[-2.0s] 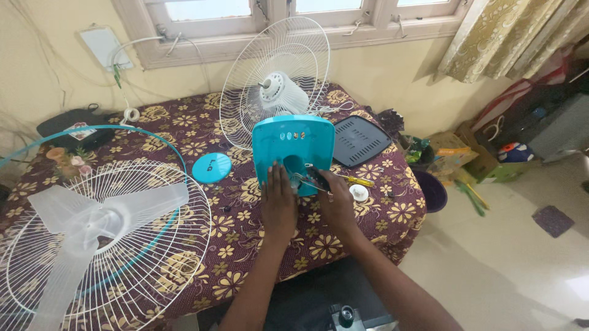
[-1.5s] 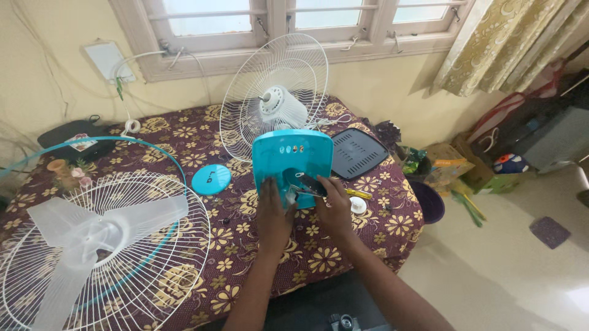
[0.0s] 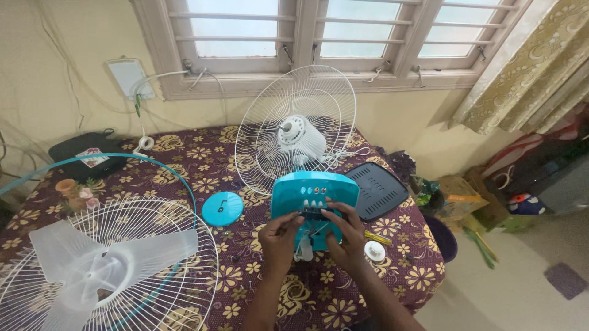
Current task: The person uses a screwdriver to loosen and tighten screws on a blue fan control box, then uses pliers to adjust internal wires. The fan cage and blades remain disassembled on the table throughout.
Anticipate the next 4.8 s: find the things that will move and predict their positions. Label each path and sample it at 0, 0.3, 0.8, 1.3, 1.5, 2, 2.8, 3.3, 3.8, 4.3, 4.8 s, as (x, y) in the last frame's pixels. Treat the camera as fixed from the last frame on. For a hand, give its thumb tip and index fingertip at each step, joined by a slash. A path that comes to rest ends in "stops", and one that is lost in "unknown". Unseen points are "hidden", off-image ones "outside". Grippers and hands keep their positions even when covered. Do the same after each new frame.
black push-button switch block with wires: (315, 211) (315, 205) (316, 201) (313, 198) stops
left hand: (300, 220)/(298, 214) (298, 216)/(296, 211) (299, 211)/(298, 204) (299, 207)/(295, 203) (298, 206)/(290, 198) (297, 204)/(291, 197) (297, 204)/(292, 197) (296, 205)/(291, 197) (297, 206)/(291, 197) (297, 224)/(290, 211) (246, 258)/(242, 250)
right hand: (329, 225)/(323, 212) (328, 216)/(335, 202) (329, 212)/(334, 202) (327, 207)/(333, 198) (327, 204)/(332, 196) (327, 204)/(336, 195) (329, 206)/(336, 200) (329, 203)/(333, 190) stops

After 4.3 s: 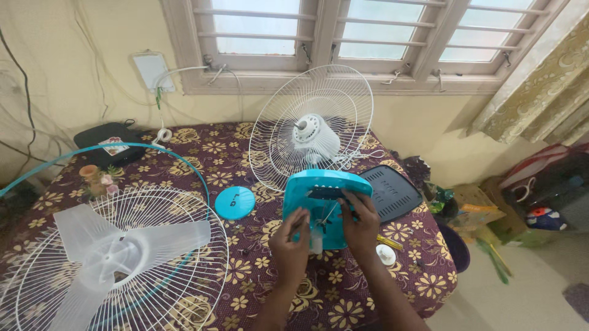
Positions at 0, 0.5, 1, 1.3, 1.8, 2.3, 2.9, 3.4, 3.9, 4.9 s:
left hand: (308, 222)/(302, 208) (255, 252)/(252, 244) (262, 276)/(255, 278) (257, 273)/(257, 277) (267, 270)/(262, 272) (284, 256)/(281, 253) (327, 229)/(325, 224) (339, 210)/(336, 203) (336, 205)/(336, 198) (335, 206)/(336, 199)

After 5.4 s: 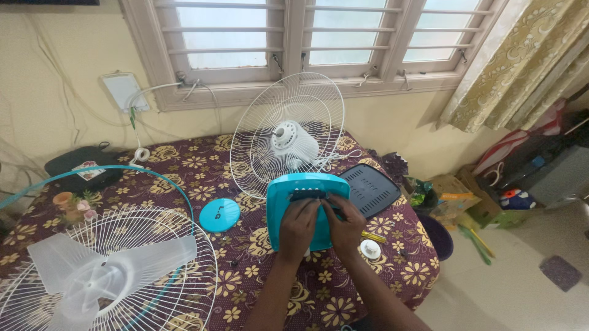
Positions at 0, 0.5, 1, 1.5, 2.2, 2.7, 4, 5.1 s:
right hand: (324, 203)/(329, 195) (323, 209)/(326, 204) (317, 205)/(318, 197) (319, 204)/(318, 202) (335, 206)/(335, 202) (332, 207)/(332, 200) stops

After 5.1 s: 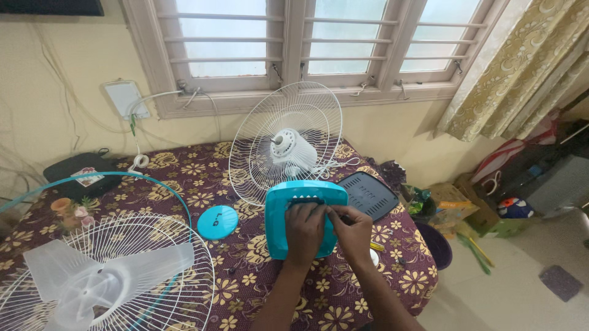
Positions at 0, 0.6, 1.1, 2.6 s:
yellow-handled screwdriver: (376, 246) (376, 246) (376, 246) (367, 238)
right hand: (328, 210)/(328, 210) (329, 216)/(329, 206) (366, 225)/(366, 219) (357, 240)/(364, 230)

